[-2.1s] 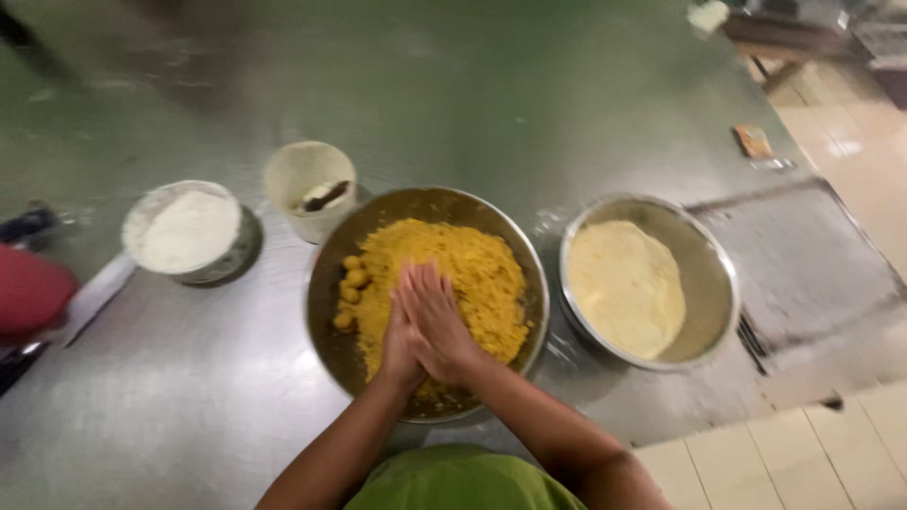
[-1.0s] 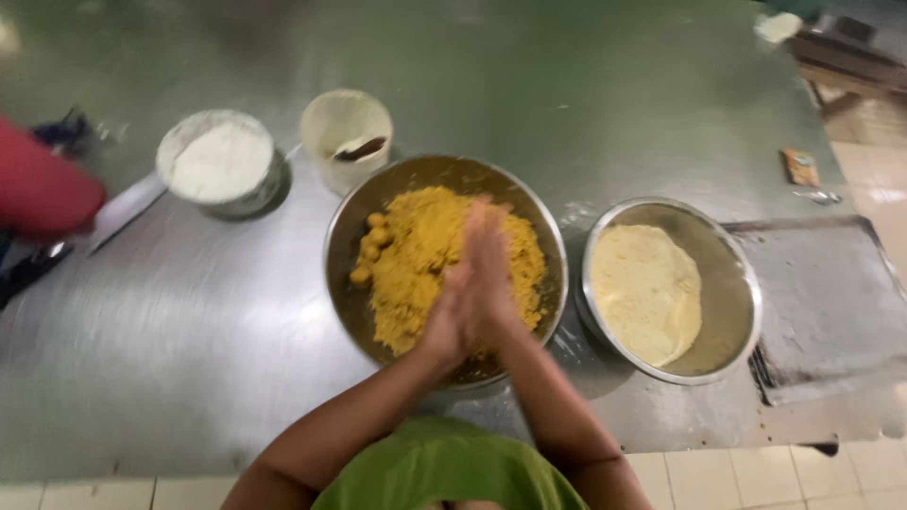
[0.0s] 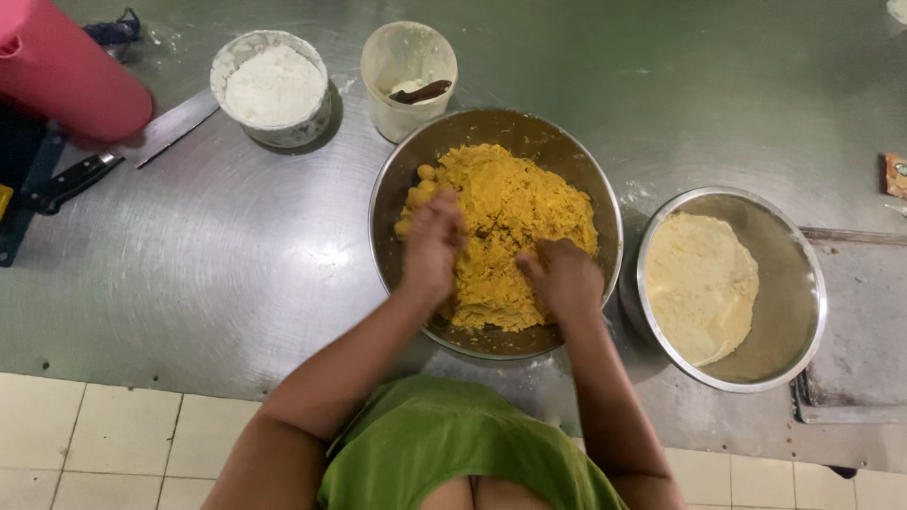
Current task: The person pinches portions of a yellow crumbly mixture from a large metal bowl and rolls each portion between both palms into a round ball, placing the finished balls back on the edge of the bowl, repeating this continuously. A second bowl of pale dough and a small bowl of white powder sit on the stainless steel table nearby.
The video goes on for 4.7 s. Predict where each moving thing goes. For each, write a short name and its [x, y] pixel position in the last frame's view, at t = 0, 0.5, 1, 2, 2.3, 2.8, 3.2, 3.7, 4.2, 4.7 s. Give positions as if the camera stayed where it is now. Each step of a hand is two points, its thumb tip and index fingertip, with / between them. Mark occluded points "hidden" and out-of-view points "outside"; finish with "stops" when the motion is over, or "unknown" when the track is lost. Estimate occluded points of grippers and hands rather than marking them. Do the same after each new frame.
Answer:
small yellow dough ball: hidden [495, 262] hidden hidden hidden hidden [408, 205] stops
left hand: [450, 203]/[456, 219] [488, 237]/[514, 238] [469, 239]/[507, 229] [489, 228]/[519, 216] [463, 178]/[500, 164] [450, 185]/[489, 168] [385, 180]/[411, 170] [478, 235]/[493, 232] [472, 226]/[487, 222] [487, 219]/[514, 223]
right hand: [519, 266]/[535, 257] [505, 275]/[528, 263] [491, 248]/[506, 199] [510, 216]/[536, 164] [487, 171]/[514, 113] [473, 198]/[487, 140] [569, 197]/[578, 184] [552, 237]/[558, 217] [562, 242]/[571, 211] [495, 253]/[503, 247]

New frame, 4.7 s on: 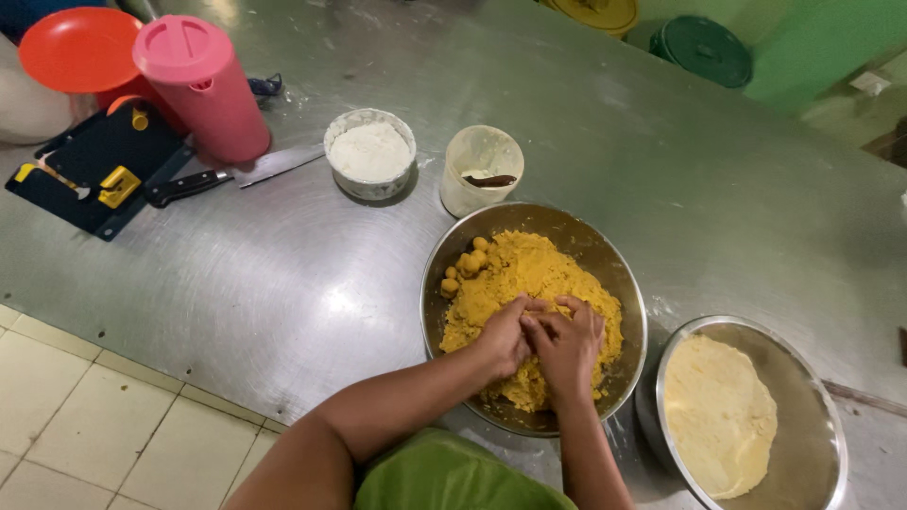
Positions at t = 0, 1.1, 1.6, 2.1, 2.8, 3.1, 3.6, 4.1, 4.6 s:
left hand: [521, 294]/[545, 304] [527, 286]/[563, 289] [537, 299]/[571, 301] [525, 278]/[555, 273] [520, 265]/[557, 262] [511, 258]/[548, 249] [509, 253]/[541, 246] [489, 257]/[515, 262] [498, 287]/[515, 297]
right hand: [526, 324]/[534, 321] [551, 308]/[583, 270] [577, 307]/[601, 274] [548, 311]/[568, 266] [552, 285]/[577, 242] [534, 269]/[557, 227] [536, 251]/[570, 216] [609, 260]/[642, 230] [559, 323]/[575, 291]

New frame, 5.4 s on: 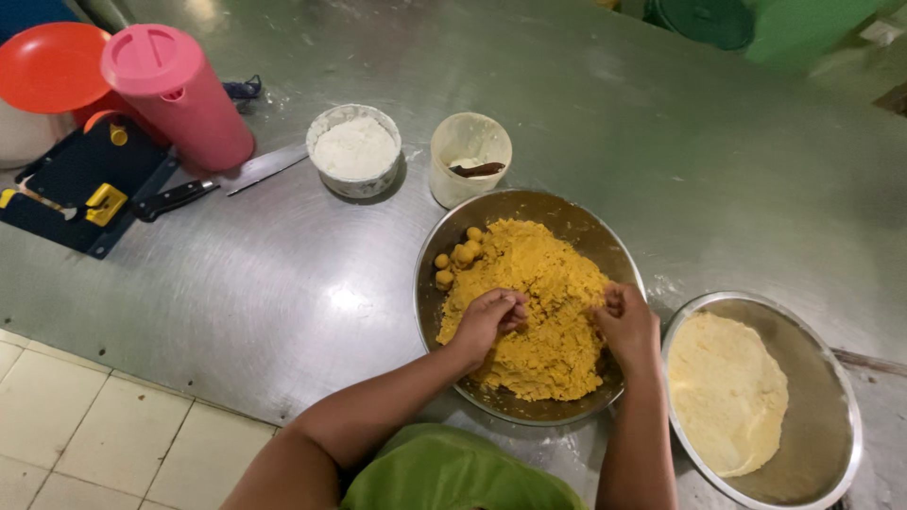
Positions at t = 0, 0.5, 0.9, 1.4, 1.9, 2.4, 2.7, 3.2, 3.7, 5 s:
small yellow dough ball: hidden hidden hidden hidden hidden hidden [498, 302] [478, 268] [458, 233] [458, 233]
left hand: [511, 293]/[527, 296] [529, 294]/[542, 287] [517, 290]/[557, 291] [505, 288]/[539, 285] [522, 275]/[528, 268] [496, 288]/[501, 282] [493, 279]/[505, 287] [464, 230]/[467, 220] [495, 293]/[505, 279] [521, 294]/[534, 290]
right hand: [595, 308]/[603, 293] [551, 321]/[547, 298] [544, 306]/[572, 260] [525, 307]/[562, 260] [547, 312]/[576, 269] [503, 341]/[499, 317] [537, 326]/[532, 315] [577, 322]/[595, 302] [564, 327]/[581, 320] [537, 304]/[543, 284]

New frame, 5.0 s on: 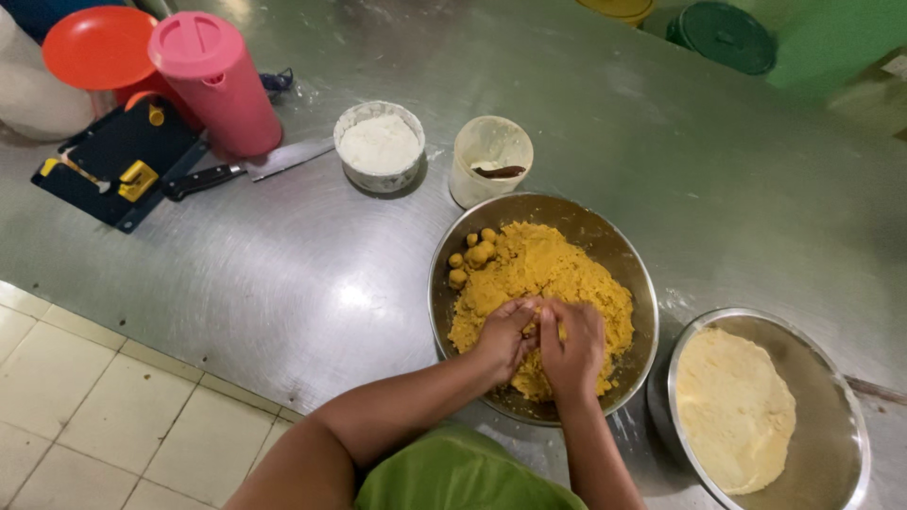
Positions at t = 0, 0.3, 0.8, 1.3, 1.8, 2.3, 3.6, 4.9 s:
small yellow dough ball: [530, 329] [537, 326] [551, 322] hidden hidden hidden [535, 312] [458, 289]
left hand: [529, 301]/[543, 299] [519, 292]/[549, 289] [523, 284]/[560, 286] [531, 296]/[562, 292] [522, 291]/[553, 286] [504, 270]/[534, 269] [526, 290]/[548, 296] [513, 311]/[514, 304]
right hand: [545, 312]/[552, 293] [522, 303]/[540, 263] [575, 278]/[602, 252] [548, 317]/[586, 270] [568, 297]/[590, 269] [521, 275]/[552, 241] [557, 286]/[605, 250] [543, 361]/[560, 341]

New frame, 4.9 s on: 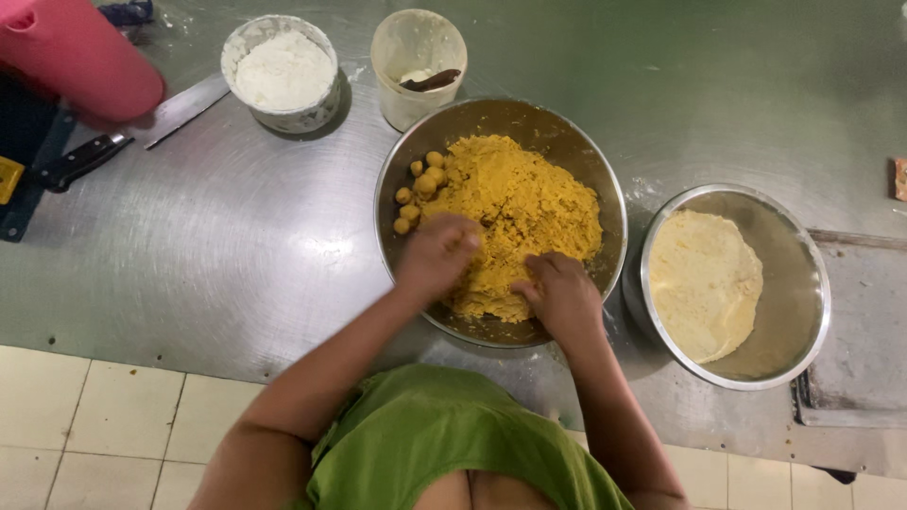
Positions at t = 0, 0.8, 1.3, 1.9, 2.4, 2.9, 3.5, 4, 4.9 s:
small yellow dough ball: hidden hidden hidden hidden [500, 258] hidden hidden hidden [482, 227]
left hand: [475, 242]/[476, 233] [491, 259]/[495, 240] [485, 259]/[489, 241] [488, 245]/[495, 231] [490, 231]/[508, 227] [494, 232]/[525, 225] [482, 219]/[524, 215] [477, 218]/[505, 202] [458, 189]/[490, 202]
right hand: [515, 285]/[530, 260] [537, 301]/[542, 277] [544, 292]/[536, 260] [560, 259]/[565, 240] [508, 258]/[506, 245] [525, 232]/[532, 185] [505, 233]/[531, 180] [535, 232]/[532, 180] [538, 218]/[560, 175]

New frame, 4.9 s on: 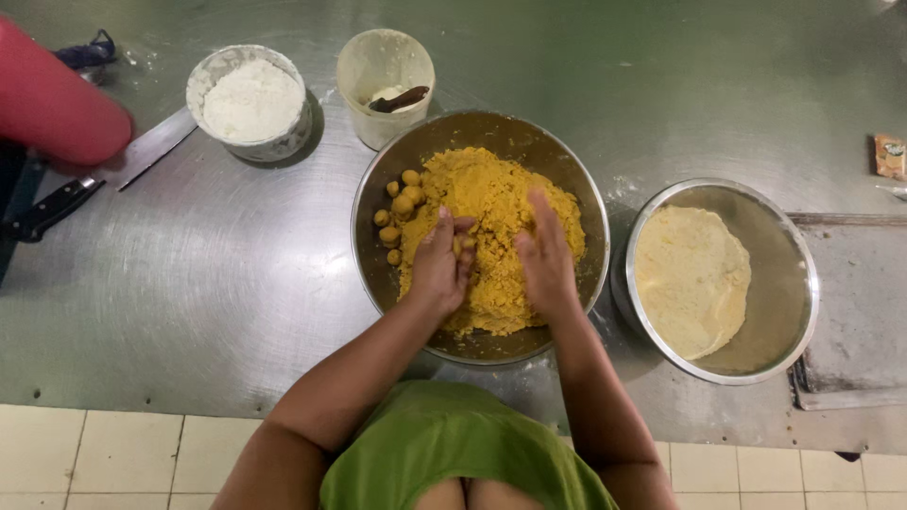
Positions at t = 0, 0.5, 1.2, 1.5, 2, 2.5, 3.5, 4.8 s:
left hand: [438, 208]/[472, 217] [443, 219]/[480, 217] [432, 230]/[471, 216] [422, 219]/[459, 196] [416, 218]/[453, 203] [340, 189]/[369, 169] [432, 239]/[451, 235] [482, 226]/[506, 224]
right hand: [519, 234]/[538, 188] [461, 268]/[462, 234] [446, 248]/[458, 195] [452, 233]/[454, 184] [461, 198]/[470, 149] [499, 244]/[504, 209] [528, 223]/[529, 211] [486, 252]/[494, 234]

